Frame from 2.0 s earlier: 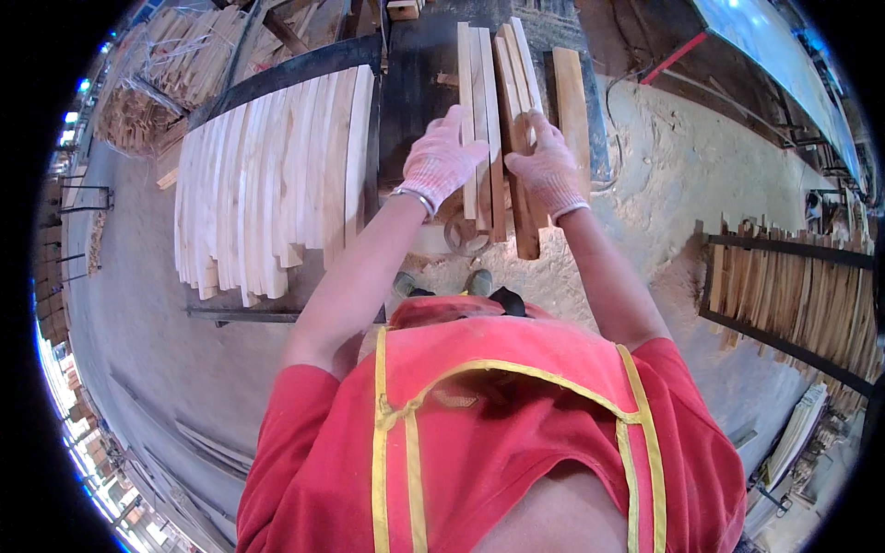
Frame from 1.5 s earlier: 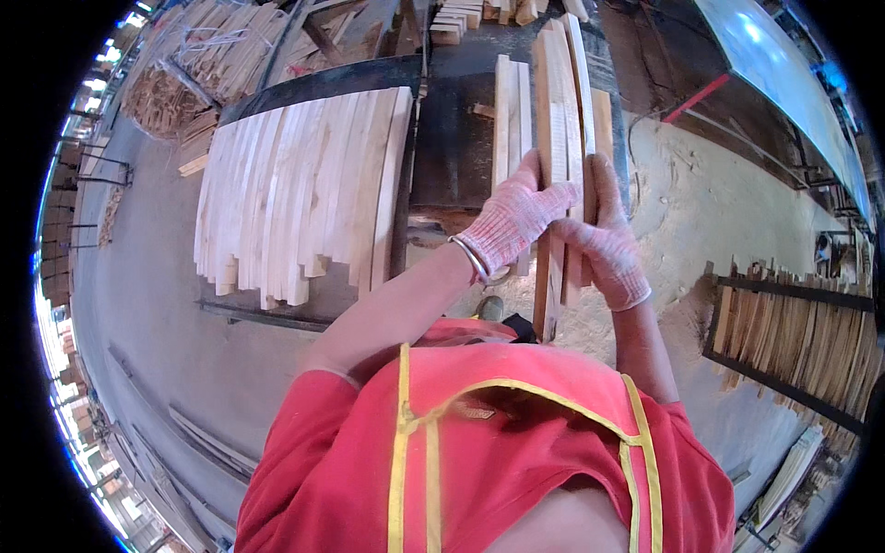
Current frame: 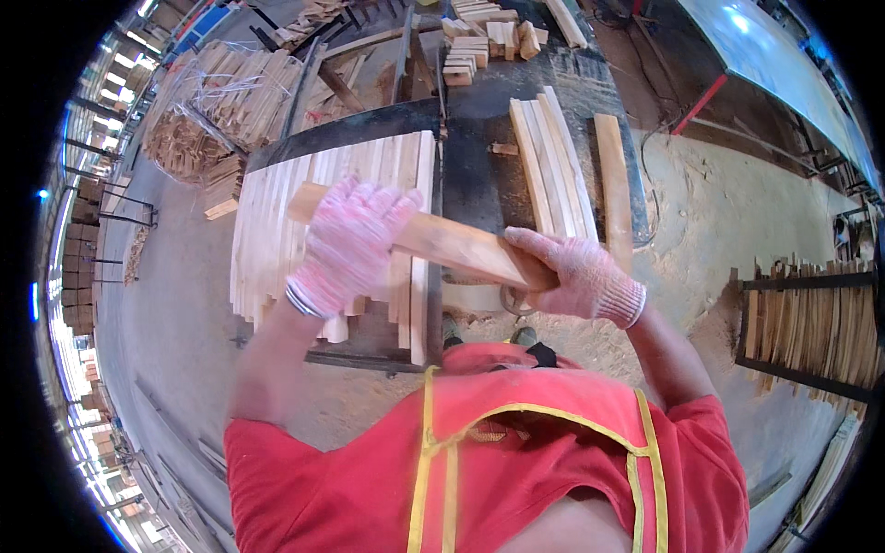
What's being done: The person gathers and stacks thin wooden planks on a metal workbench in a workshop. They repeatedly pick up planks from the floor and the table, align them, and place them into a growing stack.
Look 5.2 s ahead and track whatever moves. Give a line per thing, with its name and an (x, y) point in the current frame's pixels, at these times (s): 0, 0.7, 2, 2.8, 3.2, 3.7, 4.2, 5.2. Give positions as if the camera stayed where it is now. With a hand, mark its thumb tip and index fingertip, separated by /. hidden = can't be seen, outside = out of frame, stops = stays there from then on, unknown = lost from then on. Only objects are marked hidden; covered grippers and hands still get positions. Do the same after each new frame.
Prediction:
tan wooden plank: (422, 238) (399, 120) (415, 124) (400, 113) (349, 80) (488, 180) (536, 203) hidden
light wooden plank: hidden (551, 192) (522, 209) (489, 193) (505, 207) (624, 192) (622, 204) hidden
left hand: (388, 228)/(411, 193) (358, 137)/(363, 123) (374, 136)/(377, 128) (374, 123)/(373, 119) (333, 110)/(333, 99) (483, 173)/(486, 177) (556, 221)/(529, 205) (349, 334)/(321, 318)
right hand: (536, 290)/(520, 228) (581, 246)/(608, 230) (518, 285)/(549, 260) (488, 257)/(505, 232) (512, 270)/(512, 246) (624, 247)/(631, 231) (624, 235)/(643, 211) (489, 233)/(490, 197)

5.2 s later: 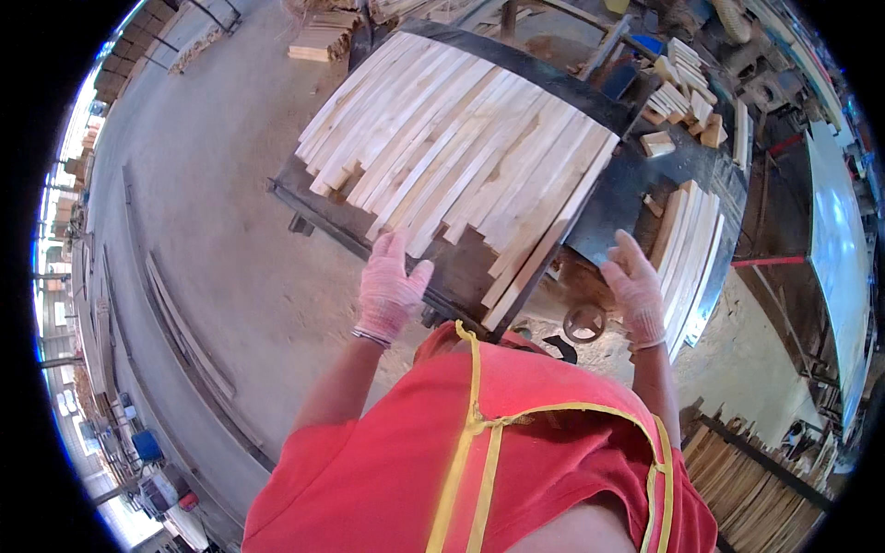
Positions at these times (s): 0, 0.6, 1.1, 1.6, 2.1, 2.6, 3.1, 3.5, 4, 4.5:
long pale wooden plank: hidden hidden (487, 100) (525, 70) (596, 5) (673, 267) (687, 264) stops
narrow batch of side-by-side planks: (523, 194) (523, 194) (523, 194) (523, 194) (523, 194) (523, 194) (523, 194) (523, 194) (552, 197) (651, 74)
left hand: (422, 259)/(400, 224) (387, 240)/(391, 202) (455, 138)/(446, 127) (531, 78)/(512, 59) (599, 9)/(599, 13) (670, 259)/(681, 238) (477, 225)/(470, 191) (442, 246)/(413, 215) (528, 182)/(488, 156) (582, 70)/outside
right hand: (611, 264)/(626, 234) (581, 269)/(594, 241) (557, 294)/(573, 267) (552, 312)/(570, 293) (574, 351)/(591, 328) (601, 358)/(613, 336) (601, 330)/(612, 294) (577, 223)/(591, 199) (586, 191)/(604, 196) (694, 119)/(712, 98)

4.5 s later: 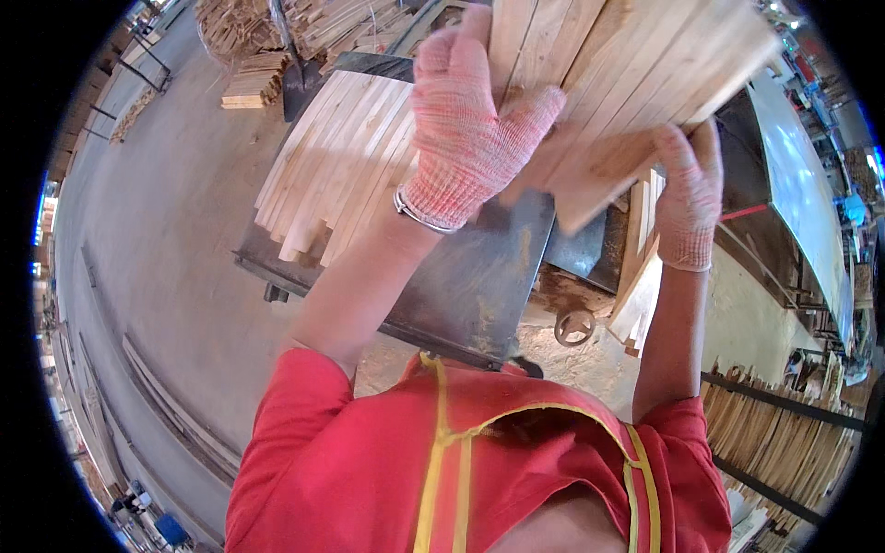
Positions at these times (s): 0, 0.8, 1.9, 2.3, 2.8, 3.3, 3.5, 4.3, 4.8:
narrow batch of side-by-side planks: (608, 90) (482, 238) (468, 229) stops
wide batch of side-by-side planks: (339, 163) (339, 163) (364, 169) (335, 171) (337, 173) (317, 90) (299, 29) (348, 176) (352, 173)
left hand: (542, 101)/(482, 30) (392, 237)/(394, 207) (303, 164)/(296, 149) (285, 161)/(284, 165) (285, 150)/(286, 155) (271, 66)/(266, 60) (246, 33)/(237, 20) (288, 171)/(294, 170) (282, 174)/(281, 153)
right hand: (656, 130)/(668, 100) (532, 285)/(532, 253) (472, 100)/(500, 84) (401, 92)/(428, 86) (382, 131)/(417, 143) (393, 66)/(421, 71) (371, 2)/outside (374, 263)/(407, 237) (375, 274)/(405, 238)

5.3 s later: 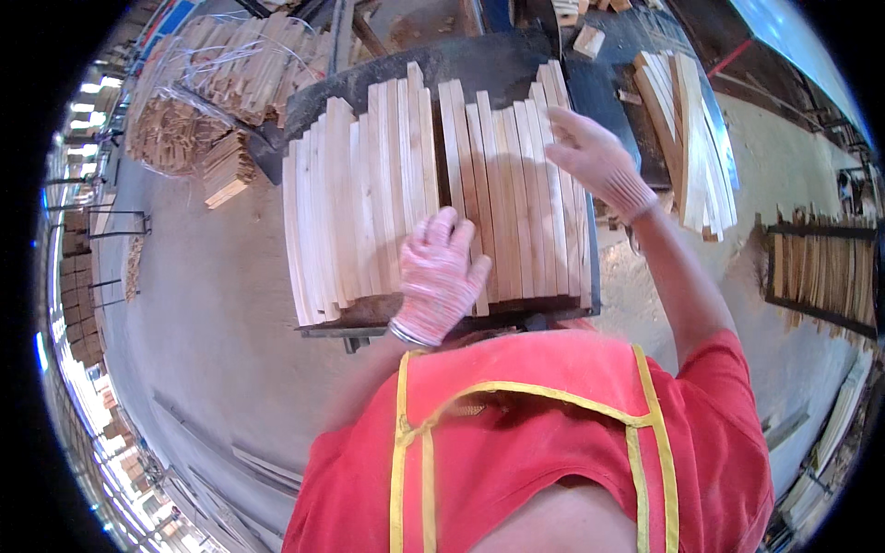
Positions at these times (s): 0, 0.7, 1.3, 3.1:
left hand: (478, 262)/(465, 219) (504, 273)/(468, 222) (495, 263)/(476, 219) (353, 244)/(319, 214)
right hand: (549, 146)/(553, 115) (411, 112)/(423, 75) (429, 107)/(433, 66) (572, 233)/(551, 213)

